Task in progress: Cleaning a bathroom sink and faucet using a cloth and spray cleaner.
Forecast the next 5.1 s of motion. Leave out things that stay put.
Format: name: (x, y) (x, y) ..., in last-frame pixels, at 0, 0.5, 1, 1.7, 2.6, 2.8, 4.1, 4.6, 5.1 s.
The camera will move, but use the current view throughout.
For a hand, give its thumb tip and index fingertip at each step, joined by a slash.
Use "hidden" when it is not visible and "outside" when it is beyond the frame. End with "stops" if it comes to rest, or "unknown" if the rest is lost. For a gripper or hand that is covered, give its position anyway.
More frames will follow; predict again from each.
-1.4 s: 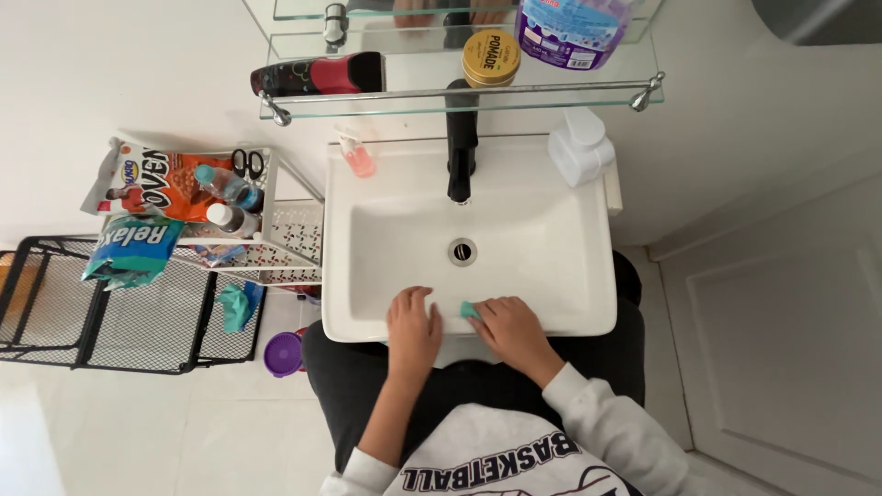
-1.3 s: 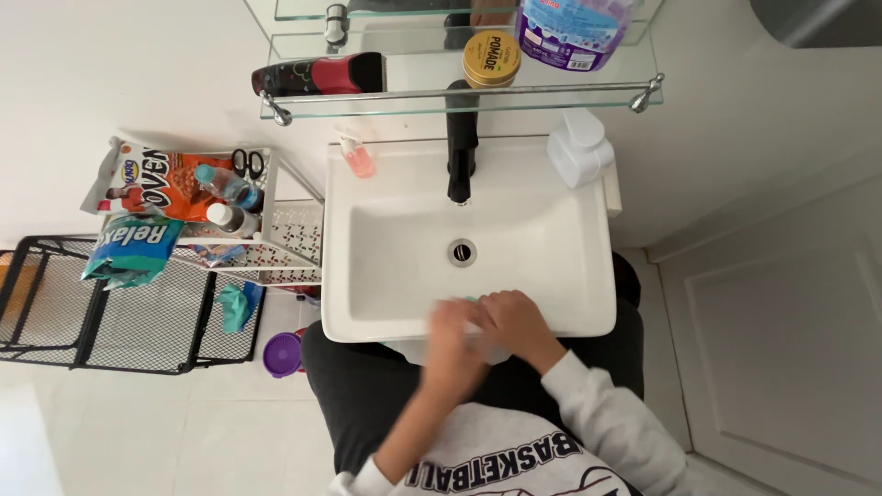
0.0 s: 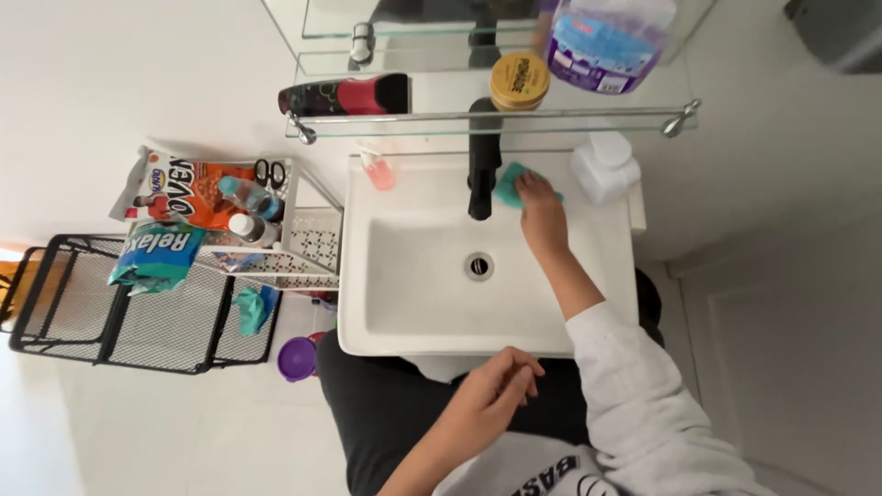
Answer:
teal cleaning cloth: (515, 185) (484, 189) (468, 190) (485, 189) (431, 190) (430, 193) (343, 216) (383, 218) (418, 219)
small pink pump bottle: (378, 172) (378, 172) (378, 172) (378, 172) (378, 172) (378, 172) (285, 159) (304, 170) (336, 163)
left hand: (529, 375)/(538, 376) (404, 300)/(400, 291) (385, 300)/(374, 288) (383, 302)/(363, 290) (382, 304)/(366, 292) (381, 304)/(369, 291) (301, 147)/(278, 135) (326, 161)/(304, 145) (357, 157)/(337, 142)
right hand: (531, 202)/(519, 180) (501, 198)/(502, 170) (463, 207)/(463, 193) (501, 162)/(479, 162) (435, 211)/(422, 187) (443, 214)/(423, 192) (349, 205)/(342, 190) (350, 255)/(333, 249) (432, 230)/(420, 221)

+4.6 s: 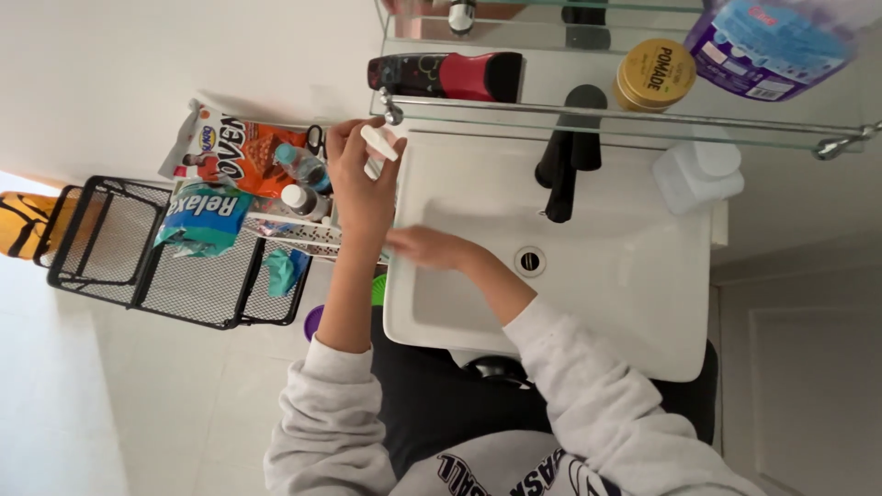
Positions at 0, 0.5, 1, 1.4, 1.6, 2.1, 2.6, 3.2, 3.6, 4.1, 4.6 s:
teal cleaning cloth: (440, 204) (479, 211) (662, 274) (600, 342) (586, 330) (527, 298) (507, 293) (534, 307) (533, 311) (523, 306) (515, 305)
small pink pump bottle: (382, 152) (411, 145) (433, 148) (443, 155) stops
purple spray cleaner bottle: (772, 48) (772, 48) (772, 48) (772, 48) (772, 48) (847, 83) outside (633, 456) (629, 458) (628, 458) (638, 470)
left hand: (402, 142)/(382, 122) (431, 138)/(412, 119) (453, 148)/(418, 119) (487, 237)/(476, 221) (567, 331)/(570, 304) (509, 293)/(515, 277) (516, 302)/(508, 276) (510, 299)/(527, 296) (510, 303)/(525, 297) (499, 298)/(516, 292) (494, 298)/(508, 287)
right hand: (400, 240)/(381, 230) (493, 225)/(480, 214) (670, 302)/(658, 282) (620, 342)/(612, 330) (609, 328)/(599, 314) unknown

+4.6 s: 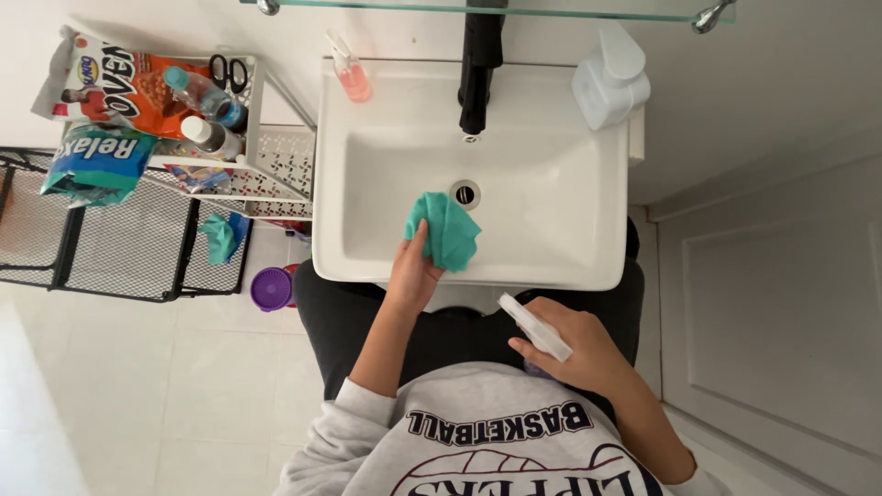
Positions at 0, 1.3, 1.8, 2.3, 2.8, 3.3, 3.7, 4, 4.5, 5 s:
teal cleaning cloth: (444, 230) (424, 232) (425, 234) (461, 102) (474, 113) (470, 136) (494, 82) (473, 96) (467, 154) (485, 161)
purple spray cleaner bottle: (546, 351) hidden outside stops
left hand: (420, 223)/(437, 215) (425, 239)/(422, 229) (418, 232)/(419, 226) (431, 81)/(455, 80) (439, 79)/(468, 81) (448, 107)/(470, 115) (478, 113)/(487, 59) (473, 123)/(479, 104) (460, 167)/(468, 132) (459, 158)/(445, 146)

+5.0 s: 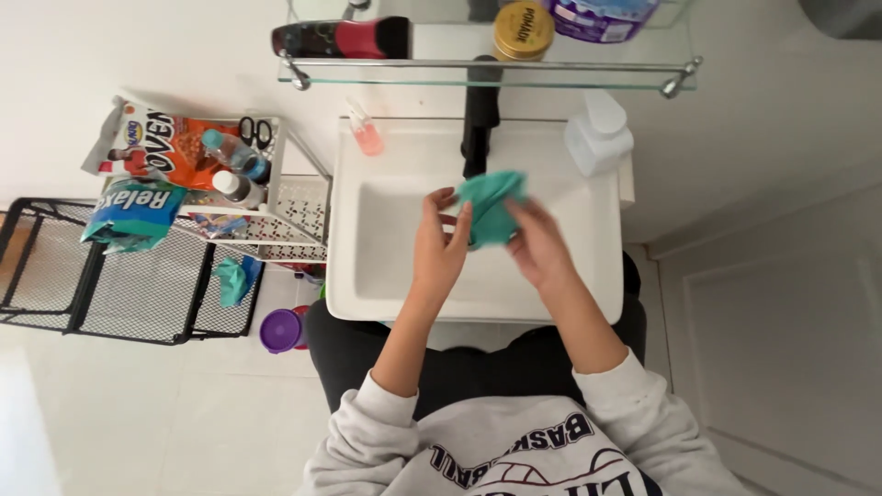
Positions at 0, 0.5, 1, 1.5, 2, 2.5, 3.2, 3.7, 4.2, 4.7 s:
teal cleaning cloth: (491, 207) (466, 152) (470, 147) (501, 172) (498, 136) (482, 145) (468, 149) (513, 152) (523, 132) (498, 143)
left hand: (467, 206)/(453, 194) (387, 249)/(372, 231) (375, 242)/(356, 217) (370, 241)/(352, 218) (364, 238)/(358, 228) stops
right hand: (514, 199)/(508, 192) (471, 172)/(469, 134) (470, 166)/(465, 140) (519, 174)/(520, 147) (495, 142)/(495, 126) (490, 144)/(497, 100) (470, 147)/(483, 116) (512, 164)/(518, 123) (517, 126)/(530, 105) (510, 131)/(516, 98)

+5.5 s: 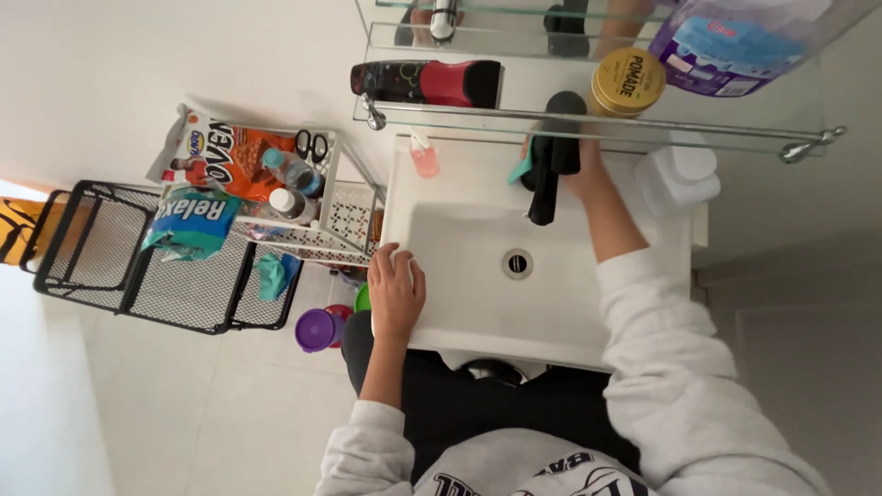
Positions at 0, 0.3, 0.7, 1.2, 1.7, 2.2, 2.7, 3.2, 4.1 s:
teal cleaning cloth: (522, 168) (527, 148) (536, 193) (517, 153) (528, 201) (548, 177) (523, 162) (518, 155) (531, 153)
right hand: (563, 119)/(538, 133) (559, 141)/(550, 153) (562, 185)/(562, 162) (576, 180)/(547, 152) (582, 207)/(556, 186) (619, 149)/(575, 122) (598, 116)/(551, 128) (586, 116)/(565, 119) (576, 148)/(554, 140)

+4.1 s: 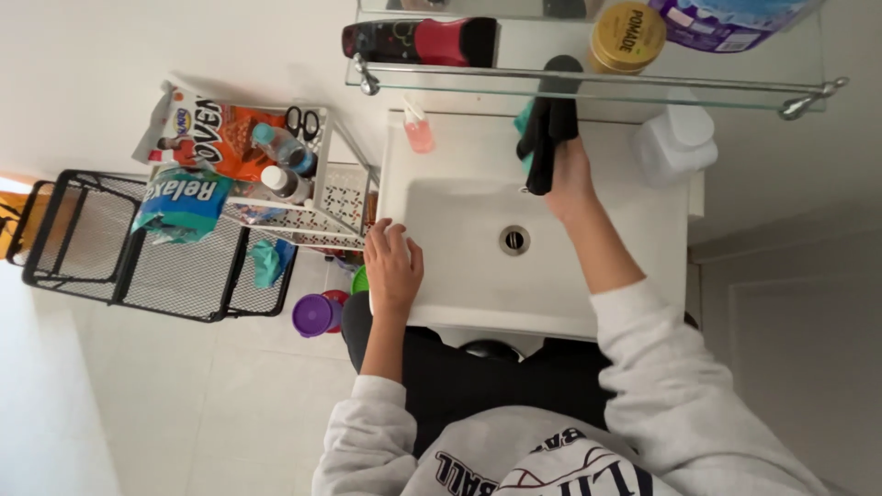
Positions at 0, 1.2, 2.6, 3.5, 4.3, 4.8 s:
teal cleaning cloth: (526, 131) (526, 133) (667, 234) (659, 248) (667, 309) (541, 305)
right hand: (572, 125)/(549, 117) (562, 144)/(537, 139) (630, 278)/(652, 243) (633, 257)/(660, 225) (623, 325)/(646, 292) (492, 333)/(501, 304)

